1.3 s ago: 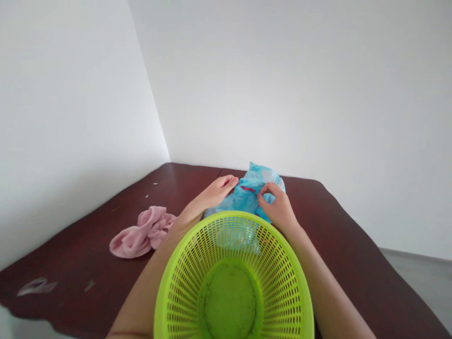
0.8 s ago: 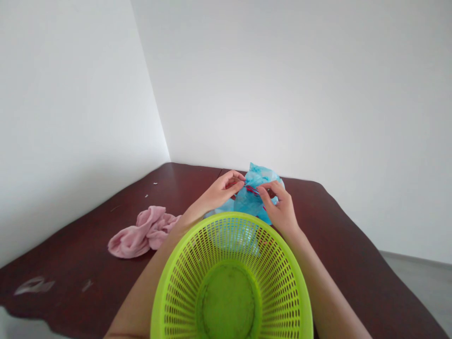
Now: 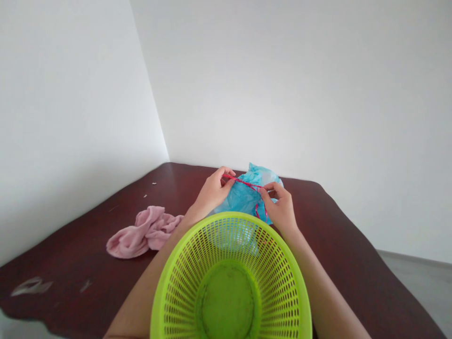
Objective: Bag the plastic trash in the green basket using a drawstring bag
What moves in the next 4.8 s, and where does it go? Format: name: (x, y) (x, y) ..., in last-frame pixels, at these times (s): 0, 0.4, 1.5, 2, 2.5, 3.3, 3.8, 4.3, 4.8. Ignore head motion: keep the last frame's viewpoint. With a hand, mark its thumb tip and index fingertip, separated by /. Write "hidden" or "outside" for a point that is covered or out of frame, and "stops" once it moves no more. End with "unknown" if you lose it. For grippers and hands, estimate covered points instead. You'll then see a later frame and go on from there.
blue drawstring bag: (239, 202) (237, 200) (239, 202) (236, 200) (232, 199) (234, 199) (229, 203) (230, 207) (237, 209)
left hand: (233, 181)/(235, 178) (226, 171)/(221, 168) (240, 194)/(222, 193) (203, 151)/(202, 174) (181, 143)/(193, 157) (159, 140)/(168, 151) (177, 145)/(173, 134) (219, 165)/(215, 176) (243, 204)/(240, 185)
right hand: (260, 188)/(262, 194) (264, 186)/(266, 193) (259, 188)/(260, 192) (264, 188)/(264, 192) (266, 186)/(270, 188) (292, 187)/(293, 188) (300, 175)/(294, 193) (250, 196)/(257, 198) (246, 198)/(254, 190)

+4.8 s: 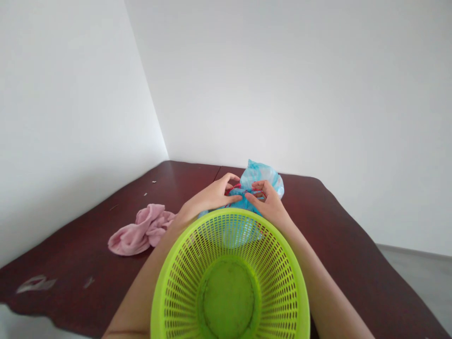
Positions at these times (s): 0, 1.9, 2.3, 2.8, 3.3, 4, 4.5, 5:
blue drawstring bag: (237, 205) (233, 194) (234, 194) (232, 194) (215, 198) (240, 198) (226, 192) (216, 188)
left hand: (242, 200)/(240, 182) (187, 150)/(190, 153) (187, 153)/(188, 157) (184, 154)/(181, 157) (203, 154)/(196, 156) (213, 167)/(207, 176) (188, 145)/(194, 160) (188, 146)/(198, 149)
right hand: (245, 194)/(253, 187) (291, 183)/(294, 181) (286, 177)/(289, 181) (290, 185)/(293, 185) (248, 206)/(258, 207) (313, 168)/(309, 181) (290, 170)/(291, 174) (252, 185)/(250, 189)

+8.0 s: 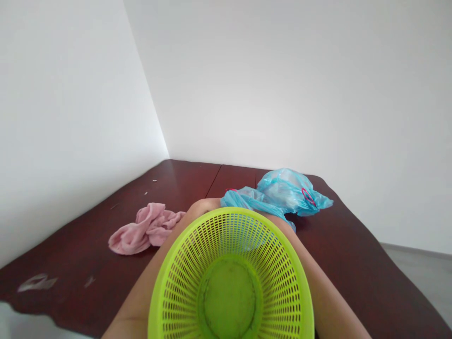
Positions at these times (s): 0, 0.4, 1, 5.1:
blue drawstring bag: hidden (253, 196) (246, 185) (229, 206)
crumpled white and orange plastic trash: hidden hidden (290, 174) (250, 181)

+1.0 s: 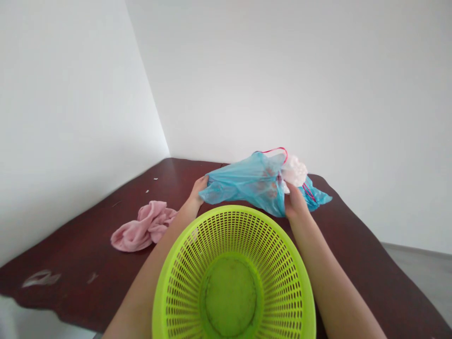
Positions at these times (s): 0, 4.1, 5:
blue drawstring bag: (247, 184) (230, 204) (230, 204)
crumpled white and orange plastic trash: (291, 172) (251, 179) (248, 183)
right hand: (279, 178)/(275, 172) (255, 184)/(254, 172) (251, 188)/(249, 177)

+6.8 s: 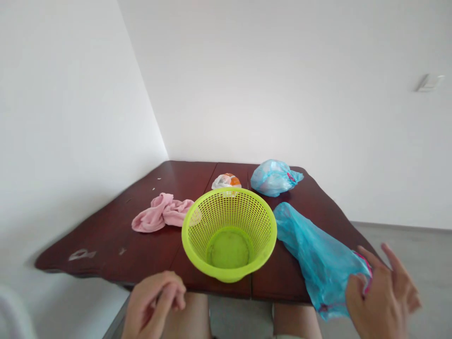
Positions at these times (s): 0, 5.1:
blue drawstring bag: (319, 256) (303, 257)
left hand: (174, 284)/(183, 297) (299, 310)/(296, 312)

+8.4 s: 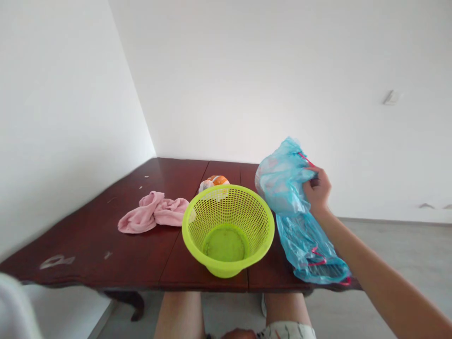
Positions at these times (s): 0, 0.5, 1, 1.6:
full blue drawstring bag: (284, 179) (309, 294) (304, 269) (302, 269)
right hand: (303, 180)/(302, 172) (327, 291)/(309, 275) (314, 293)/(296, 286) (295, 280)/(295, 261)

